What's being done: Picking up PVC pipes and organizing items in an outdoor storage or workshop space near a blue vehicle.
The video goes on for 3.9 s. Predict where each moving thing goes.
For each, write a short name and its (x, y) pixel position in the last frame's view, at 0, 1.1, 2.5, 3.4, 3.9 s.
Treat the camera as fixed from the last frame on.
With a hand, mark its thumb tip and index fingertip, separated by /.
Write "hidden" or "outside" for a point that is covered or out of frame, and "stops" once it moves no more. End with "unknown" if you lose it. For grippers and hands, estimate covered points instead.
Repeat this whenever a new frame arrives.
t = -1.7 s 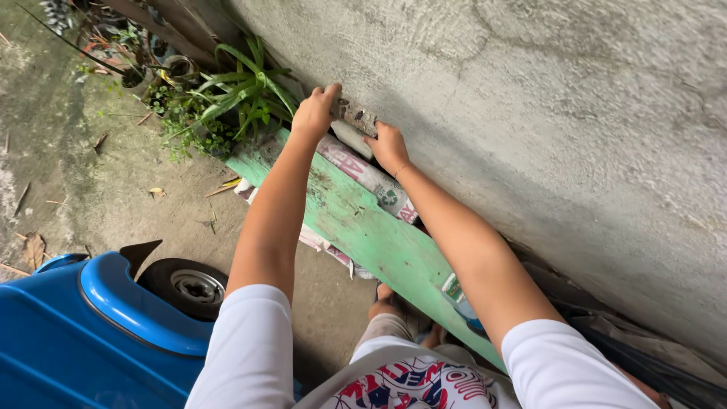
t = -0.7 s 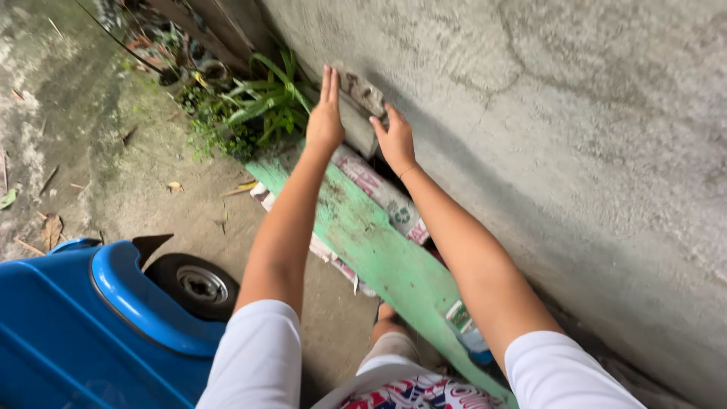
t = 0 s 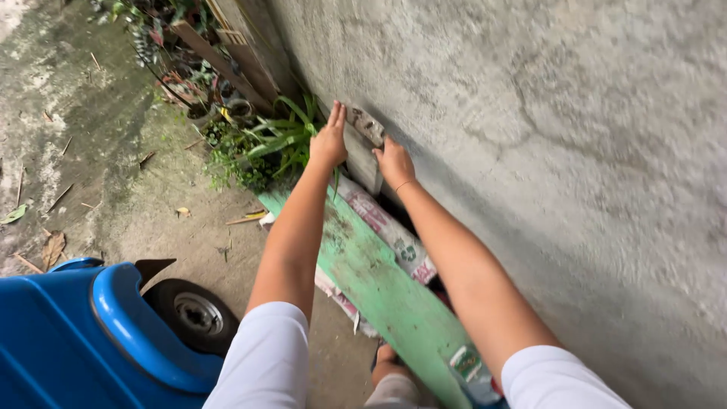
thick weathered plank with holes in its end: (361, 145) (369, 155) (375, 137) stops
left hand: (335, 148)/(341, 105) (366, 157)/(339, 115) (333, 155)/(338, 108) (551, 266)/(525, 265) (647, 385)/(639, 380)
right hand: (374, 148)/(384, 143) (376, 169)/(402, 154) (388, 192)/(396, 167) (580, 310)/(581, 287) outside

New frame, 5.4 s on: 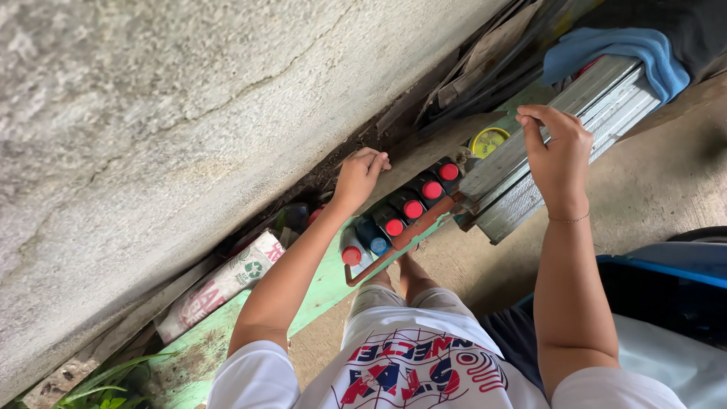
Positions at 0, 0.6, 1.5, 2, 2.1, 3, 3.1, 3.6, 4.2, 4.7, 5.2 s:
short wooden block: hidden hidden hidden hidden hidden hidden hidden hidden hidden (481, 32) outside
left hand: (385, 155)/(385, 166) (389, 169)/(390, 172) (452, 114)/(439, 126) (532, 45)/(523, 47) (532, 39)/(526, 38) (455, 51)/(453, 44) (454, 55)/(452, 47) (460, 75)/(451, 44) (442, 71)/(440, 55) (478, 49)/(469, 33) (482, 32)/(474, 2)
right hand: (527, 119)/(522, 111) (520, 122)/(518, 118) (571, 116)/(567, 104) (645, 26)/(643, 15) (652, 8)/outside outside outside outside (570, 8)/outside outside (597, 7)/outside

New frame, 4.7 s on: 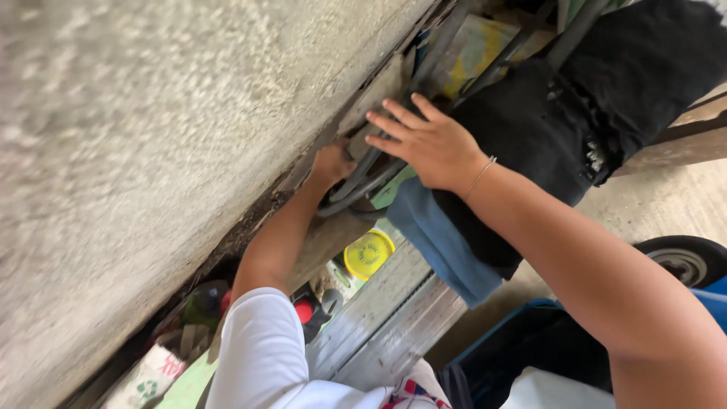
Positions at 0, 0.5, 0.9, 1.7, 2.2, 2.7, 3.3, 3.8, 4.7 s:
short wooden block: (359, 143) (348, 147) (311, 217) outside outside (132, 385) stops
left hand: (358, 164)/(347, 144) (328, 194)/(312, 161) (284, 282)/(266, 247) outside outside outside outside outside (294, 301)/(291, 288)
right hand: (415, 155)/(369, 138) (440, 168)/(391, 143) (380, 205)/(340, 178) outside outside (154, 403)/(112, 406) (157, 402)/(150, 391) outside (371, 275)/(367, 266)

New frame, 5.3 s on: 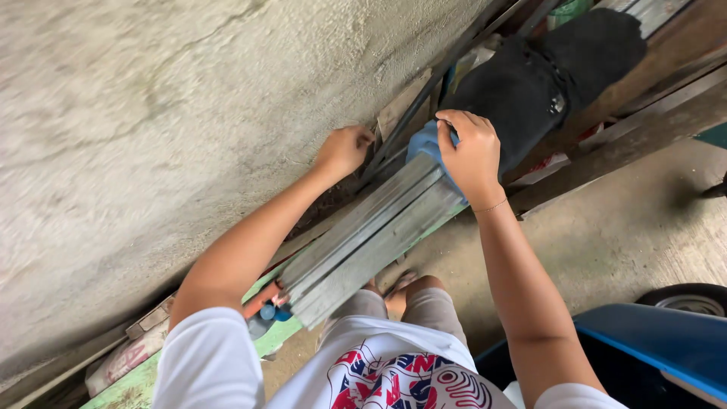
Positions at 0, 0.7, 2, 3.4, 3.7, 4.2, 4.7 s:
thin broken plywood sheet: (402, 108) (402, 108) (404, 101) (327, 174) (295, 228) (260, 264) (227, 295)
left hand: (364, 141)/(373, 137) (372, 143)/(356, 128) (380, 126)/(375, 120) (289, 210)/(273, 207) (257, 257)/(249, 246) (219, 298)/(213, 285) (200, 318)/(192, 305)
right hand: (442, 123)/(439, 117) (442, 89)/(442, 70) (447, 86)/(446, 69) (460, 133)/(451, 93) (434, 167)/(422, 133) (372, 217)/(354, 189) (338, 252)/(318, 223)

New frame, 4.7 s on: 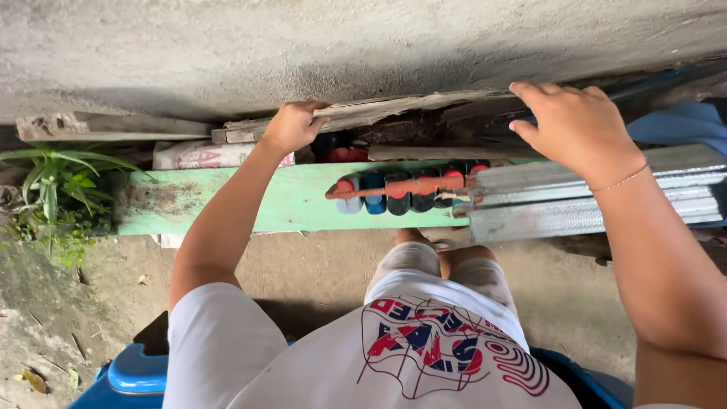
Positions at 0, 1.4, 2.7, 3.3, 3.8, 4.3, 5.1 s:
thin broken plywood sheet: (369, 111) (251, 68) (333, 79) (280, 76) (270, 64) (294, 81) (331, 93)
left hand: (328, 119)/(327, 104) (328, 73)/(333, 74) (317, 109)/(316, 102) (240, 114)/(242, 106) (228, 101)/(229, 76) (242, 115)/(236, 87) (310, 129)/(312, 130)
right hand: (516, 128)/(518, 88) (379, 109)/(376, 94) (336, 183)/(334, 170) (333, 136)/(336, 123) (333, 154)/(336, 143) (333, 174)/(331, 163) (367, 194)/(366, 183)

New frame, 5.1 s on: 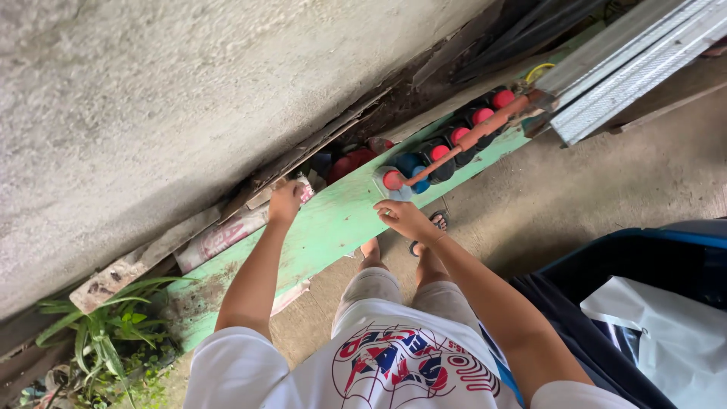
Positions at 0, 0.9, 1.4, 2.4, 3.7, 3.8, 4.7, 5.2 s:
narrow brown wooden stick: hidden (483, 161) (483, 161) (493, 138) (499, 130) (498, 130) (493, 107) (498, 118)
left hand: (301, 184)/(303, 183) (376, 212)/(369, 217) (438, 191)/(452, 185) (471, 151)/(458, 143) (507, 120)/(499, 115) (507, 118)/(499, 115) (501, 94)/(486, 90) (511, 103)/(501, 90)
right hand: (381, 216)/(375, 206) (423, 191)/(419, 183) (493, 172)/(490, 171) (474, 141)/(494, 127) (481, 135)/(496, 125) (481, 134)/(495, 125) (478, 117)/(493, 108) (480, 124)/(494, 115)

